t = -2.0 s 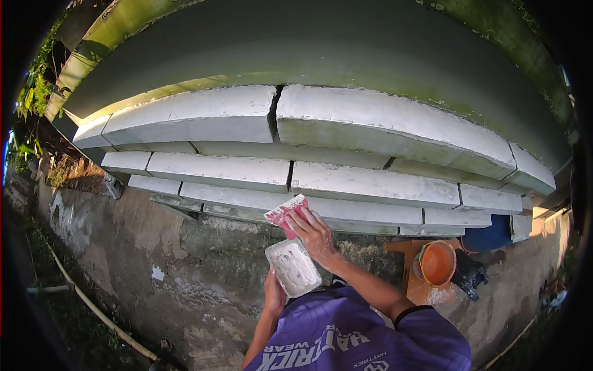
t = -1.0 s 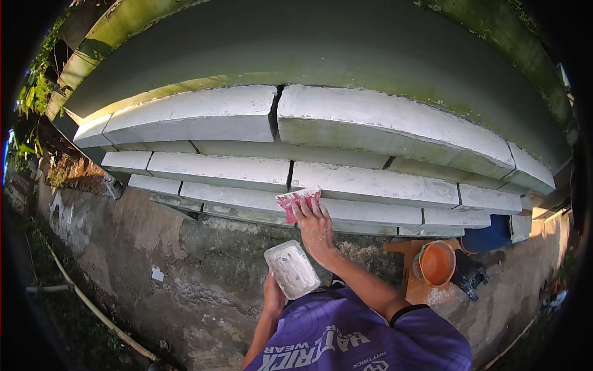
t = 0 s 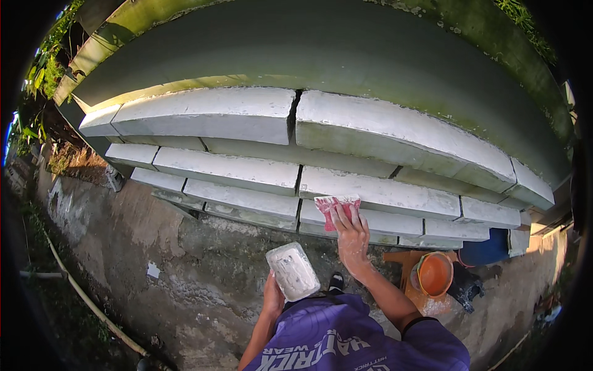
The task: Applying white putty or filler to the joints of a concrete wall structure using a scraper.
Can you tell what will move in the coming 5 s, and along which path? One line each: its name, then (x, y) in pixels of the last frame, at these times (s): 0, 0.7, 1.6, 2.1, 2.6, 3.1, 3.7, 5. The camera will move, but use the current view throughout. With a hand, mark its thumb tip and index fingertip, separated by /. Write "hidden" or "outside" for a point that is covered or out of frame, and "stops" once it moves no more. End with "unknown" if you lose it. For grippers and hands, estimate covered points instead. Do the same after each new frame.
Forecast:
red plastic scraper: (337, 210) (323, 199) (339, 188) (348, 192) (344, 184) (341, 188) (320, 220) (343, 257)
clear plastic tub of white putty: (293, 271) (295, 273) (293, 272) (297, 272) (295, 271) (299, 272) (297, 271) (322, 243)
left hand: (271, 271)/(282, 265) (273, 272)/(283, 266) (271, 271)/(282, 266) (276, 270)/(288, 265) (274, 270)/(285, 264) (277, 271)/(289, 266) (276, 271)/(287, 265) (302, 247)/(310, 239)
right hand: (341, 230)/(332, 212) (321, 218)/(317, 200) (338, 204)/(336, 187) (346, 206)/(346, 192) (341, 196)/(341, 187) (339, 199)/(340, 190) (330, 229)/(323, 215) (346, 267)/(346, 259)

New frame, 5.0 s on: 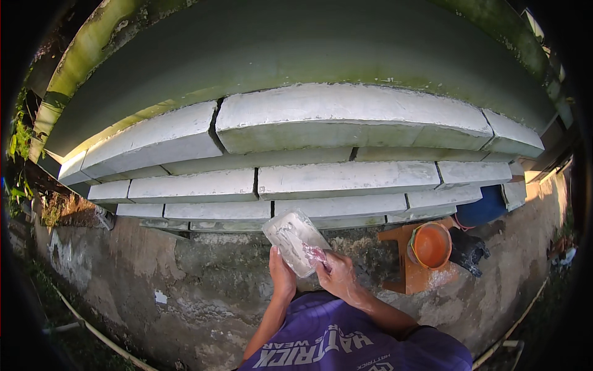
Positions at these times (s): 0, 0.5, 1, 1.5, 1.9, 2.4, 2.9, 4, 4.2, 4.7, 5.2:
red plastic scraper: (313, 252) (320, 236) (319, 244) (313, 250) (323, 238) (309, 247) (315, 246) (271, 184) (264, 193) (280, 180) (288, 189)
clear plastic tub of white putty: (296, 241) (305, 235) (302, 239) (303, 239) (301, 239) (294, 241) (296, 246) (263, 265) stops
left hand: (275, 248)/(283, 240) (290, 244)/(295, 234) (283, 247)/(287, 237) (286, 247)/(290, 240) (282, 249)/(286, 239) (277, 251)/(281, 243) (280, 255)/(282, 245) (245, 276)/(250, 268) stops
right hand: (319, 262)/(317, 254) (320, 247)/(324, 239) (323, 257)/(325, 248) (319, 263)/(321, 254) (324, 253)/(328, 245) (314, 259)/(316, 251) (316, 258)/(321, 251) (283, 191)/(276, 182) (283, 198)/(271, 191) (287, 190)/(285, 182) (294, 201)/(288, 191)

